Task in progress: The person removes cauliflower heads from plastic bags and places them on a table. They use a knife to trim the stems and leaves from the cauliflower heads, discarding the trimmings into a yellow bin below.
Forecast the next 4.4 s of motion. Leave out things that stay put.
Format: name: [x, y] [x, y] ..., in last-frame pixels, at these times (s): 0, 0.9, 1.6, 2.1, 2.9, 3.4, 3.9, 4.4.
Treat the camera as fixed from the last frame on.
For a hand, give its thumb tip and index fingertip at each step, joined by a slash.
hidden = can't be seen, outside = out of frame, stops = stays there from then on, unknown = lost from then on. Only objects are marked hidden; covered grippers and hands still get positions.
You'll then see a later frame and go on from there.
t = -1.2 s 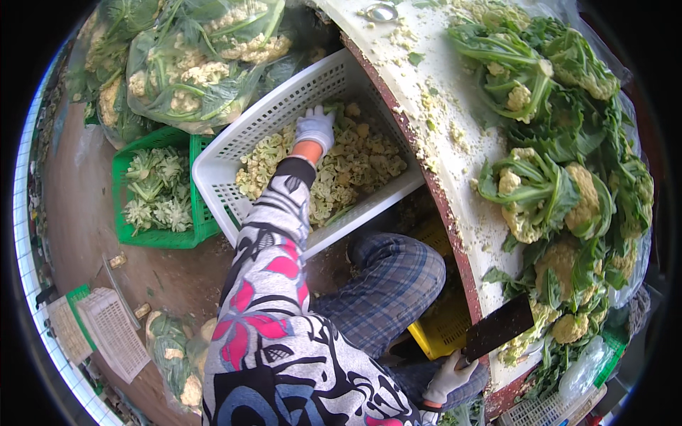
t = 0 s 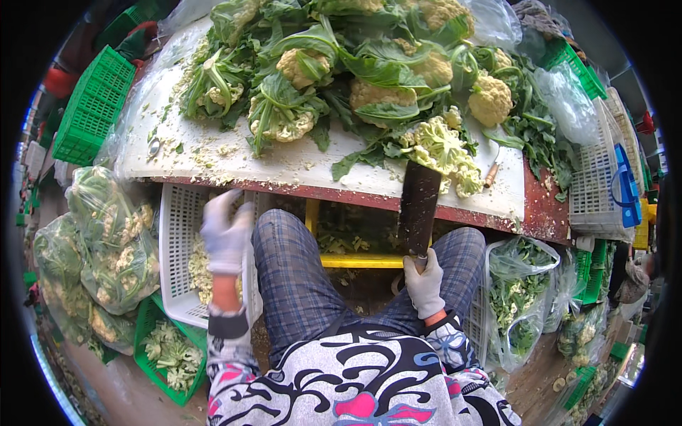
cleaver with wooden handle: [419, 210] [468, 218] [491, 208] [445, 137] [526, 198] [530, 201] [535, 204] [538, 203]
bunch of loose cauliflower leaves: [364, 157] [422, 105] [469, 123] [452, 80] hidden hidden hidden hidden
left hand: [248, 207]/[233, 191] [394, 103]/[399, 95] [455, 126]/[450, 115] [431, 75]/[426, 67] [479, 161]/[470, 153] [471, 149]/[462, 139] [480, 169]/[476, 165] [488, 172]/[485, 164]
right hand: [409, 257]/[416, 250] [440, 253]/[445, 249] [468, 241]/[470, 237] [445, 183]/[444, 179] [501, 205]/[502, 209] [506, 206]/[507, 210] [512, 209]/[513, 213] [514, 207]/[513, 212]

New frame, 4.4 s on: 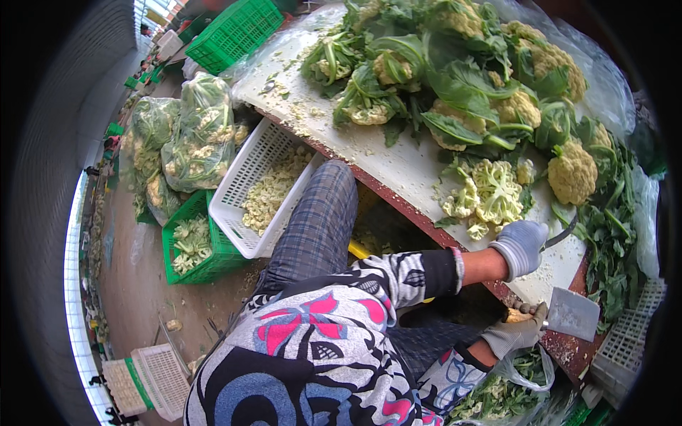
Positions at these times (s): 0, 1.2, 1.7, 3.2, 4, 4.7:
cleaver with wooden handle: [570, 314] [556, 265] [560, 267] [559, 267] [537, 258] [576, 271]
small curved knife with wooden handle: [552, 241] [332, 133] stops
round pale cauliflower head: [572, 174] [572, 174] [572, 174] [581, 231] [561, 230] [554, 170]
left hand: [536, 249]/[538, 238] [528, 149]/[525, 125] [485, 145]/[493, 121] [573, 238]/[583, 228] [559, 213]/[573, 209] [541, 148]/[533, 139]
right hand: [545, 304]/[541, 308] [526, 262]/[526, 268] [527, 264]/[529, 270] [528, 266]/[530, 270] [518, 254]/[513, 262] [525, 275]/[529, 278]

